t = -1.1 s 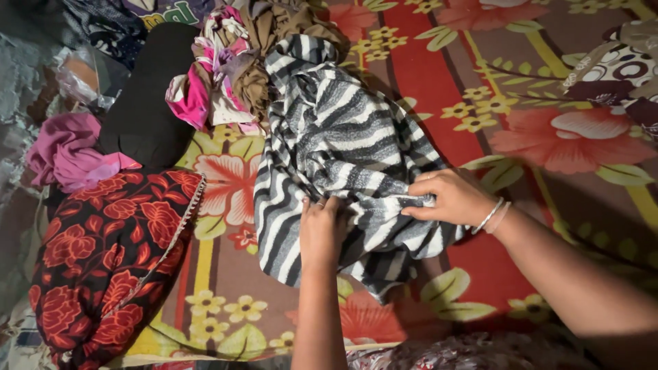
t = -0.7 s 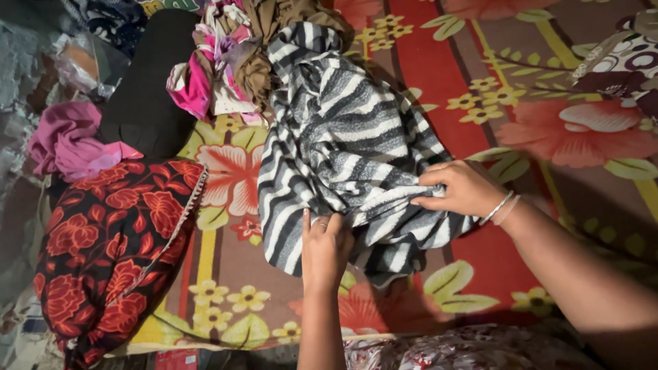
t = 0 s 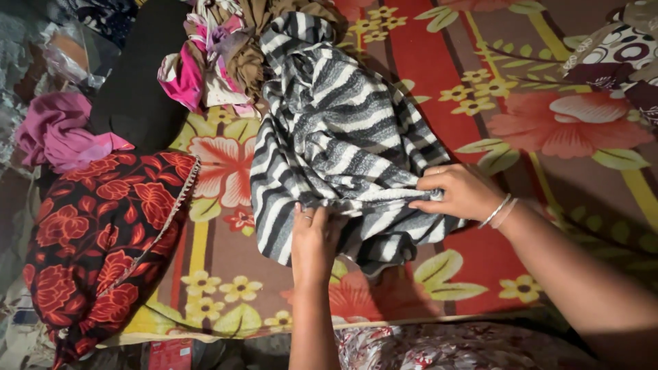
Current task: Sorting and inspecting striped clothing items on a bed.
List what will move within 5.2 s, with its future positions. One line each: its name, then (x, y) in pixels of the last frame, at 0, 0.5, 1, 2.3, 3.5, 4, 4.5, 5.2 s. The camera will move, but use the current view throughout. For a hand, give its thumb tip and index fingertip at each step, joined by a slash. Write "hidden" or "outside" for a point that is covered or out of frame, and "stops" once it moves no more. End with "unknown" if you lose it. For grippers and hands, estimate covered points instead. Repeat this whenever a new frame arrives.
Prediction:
black, gray and white striped garment: (344, 149) (350, 154) (345, 162) (347, 163) (347, 167) (351, 165) (349, 160) (353, 159)
left hand: (338, 219)/(330, 215) (345, 229)/(337, 220) (346, 219)/(336, 214) (351, 209)/(349, 201) (300, 188)/(303, 182) (266, 154)/(268, 139) (301, 193)/(303, 178) (325, 207)/(309, 194)
right hand: (413, 207)/(423, 194) (416, 210)/(424, 195) (420, 202)/(424, 186) (429, 193)/(422, 177) (428, 188)/(425, 171) (419, 172)/(420, 154) (423, 166)/(422, 151) (431, 161)/(429, 148)

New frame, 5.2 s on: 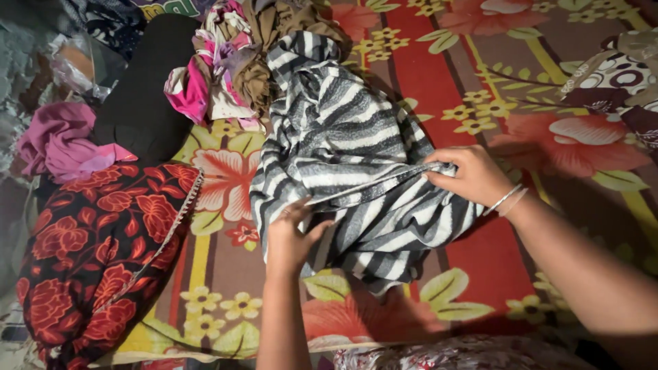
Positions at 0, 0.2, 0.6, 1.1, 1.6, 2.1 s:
black, gray and white striped garment: (353, 173) (351, 174) (364, 185) (392, 188) (390, 111) (366, 123)
left hand: (324, 219)/(309, 206) (322, 216)/(316, 204) (298, 196)/(289, 195) (288, 140)/(258, 135) outside outside
right hand: (429, 176)/(426, 164) (427, 174)/(425, 162) (435, 161)/(431, 152) (432, 81)/(429, 64) outside outside

